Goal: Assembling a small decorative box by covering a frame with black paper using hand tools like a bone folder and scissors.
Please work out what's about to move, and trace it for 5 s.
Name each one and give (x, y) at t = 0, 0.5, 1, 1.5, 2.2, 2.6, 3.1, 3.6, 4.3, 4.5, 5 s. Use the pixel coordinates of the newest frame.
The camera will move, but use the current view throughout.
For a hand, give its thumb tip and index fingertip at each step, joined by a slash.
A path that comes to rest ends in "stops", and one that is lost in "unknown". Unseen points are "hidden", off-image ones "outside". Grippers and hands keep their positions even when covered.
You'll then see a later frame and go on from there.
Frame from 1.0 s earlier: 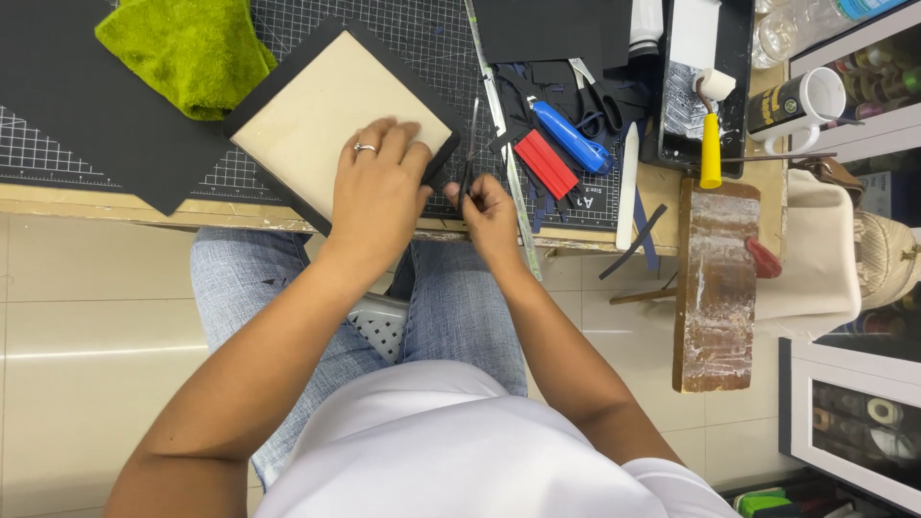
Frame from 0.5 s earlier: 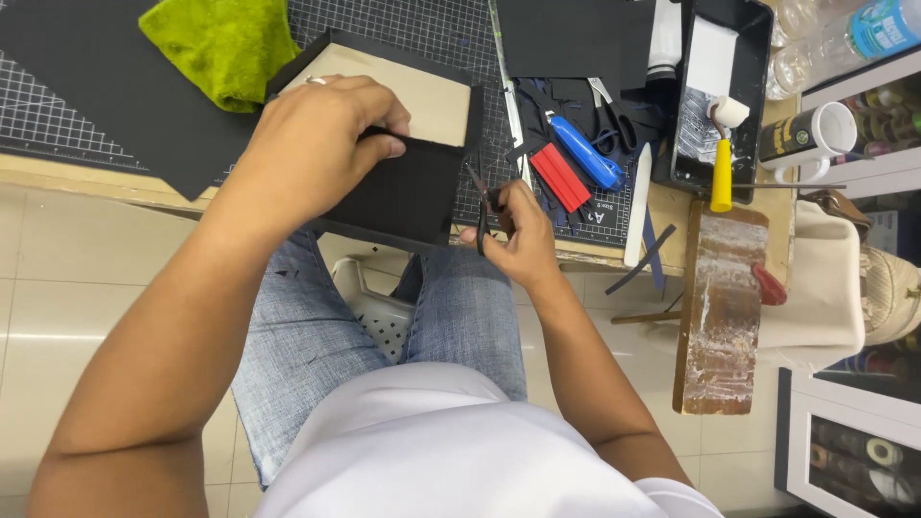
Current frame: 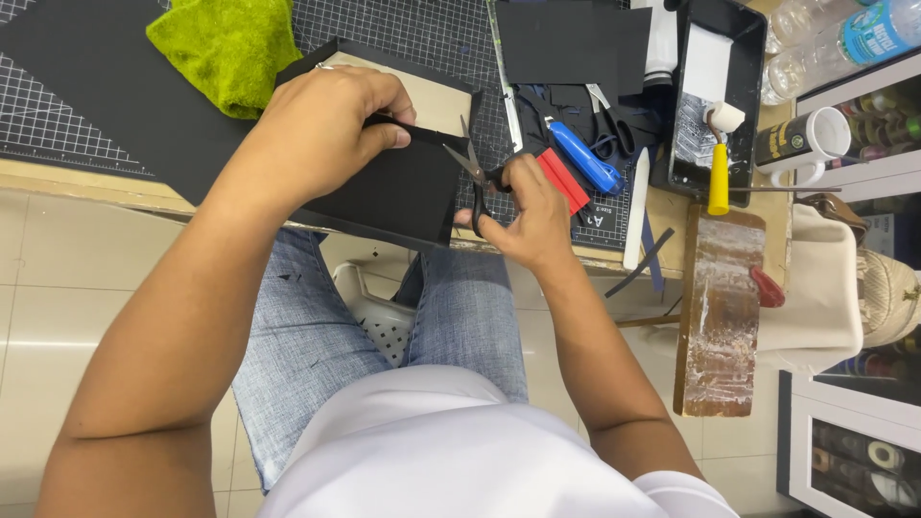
box covered in black paper: (391, 150) (392, 149) (399, 155) (377, 134) (364, 130) (365, 130) (360, 128) (373, 153) (368, 157) (368, 157) (383, 151)
small black-handled scissors: (478, 177) (476, 172) (530, 168) (514, 200) (467, 194) (465, 188) (482, 191) (471, 185) (467, 163) (466, 163) (530, 176)
left hand: (400, 135)/(401, 127) (402, 134)/(402, 127) (419, 195)/(414, 193) (451, 243)/(427, 173) (430, 179)/(431, 164) (432, 179)/(433, 161) (427, 193)/(427, 178) (392, 150)/(390, 138) (391, 137)/(389, 128) (390, 137)/(388, 127) (370, 232)/(369, 225)
right hand: (459, 211)/(509, 197) (463, 207)/(506, 195) (500, 186)/(510, 194) (493, 218)/(509, 233) (447, 219)/(470, 223) (437, 211)/(456, 223) (455, 208)/(465, 219) (448, 219)/(492, 207) (453, 195)/(499, 182) (449, 197)/(494, 192) (505, 191)/(515, 205)

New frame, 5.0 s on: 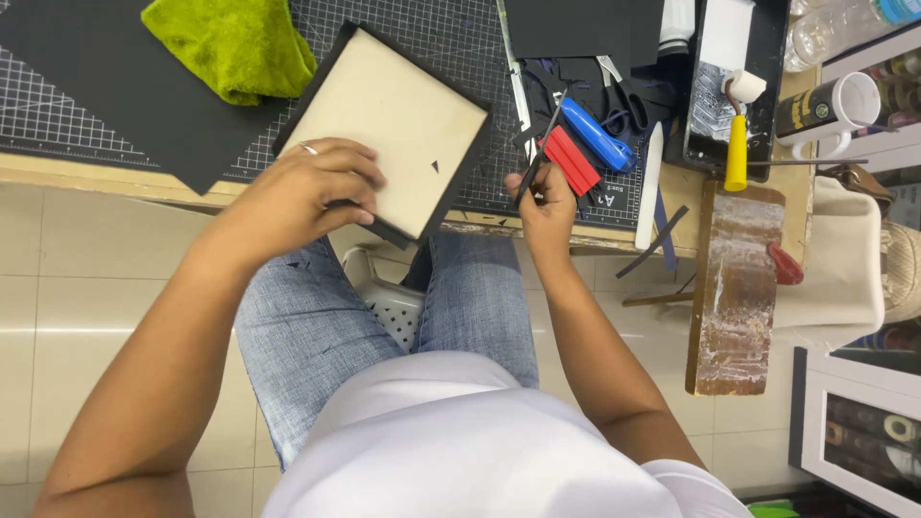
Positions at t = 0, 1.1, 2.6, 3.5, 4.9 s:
box covered in black paper: (386, 135) (374, 132) (377, 121) (381, 117) (442, 121)
small black-handled scissors: (538, 155) (490, 144) (479, 169) (476, 149) hidden
left hand: (375, 219)/(374, 213) (475, 151)/(459, 99) (403, 129)/(401, 118) (405, 124)/(403, 112) (294, 100)/(234, 20)
right hand: (513, 172)/(523, 186) (472, 169)/(504, 174) (460, 204)/(500, 189) (458, 174)/(501, 177) (522, 152)/(526, 117)

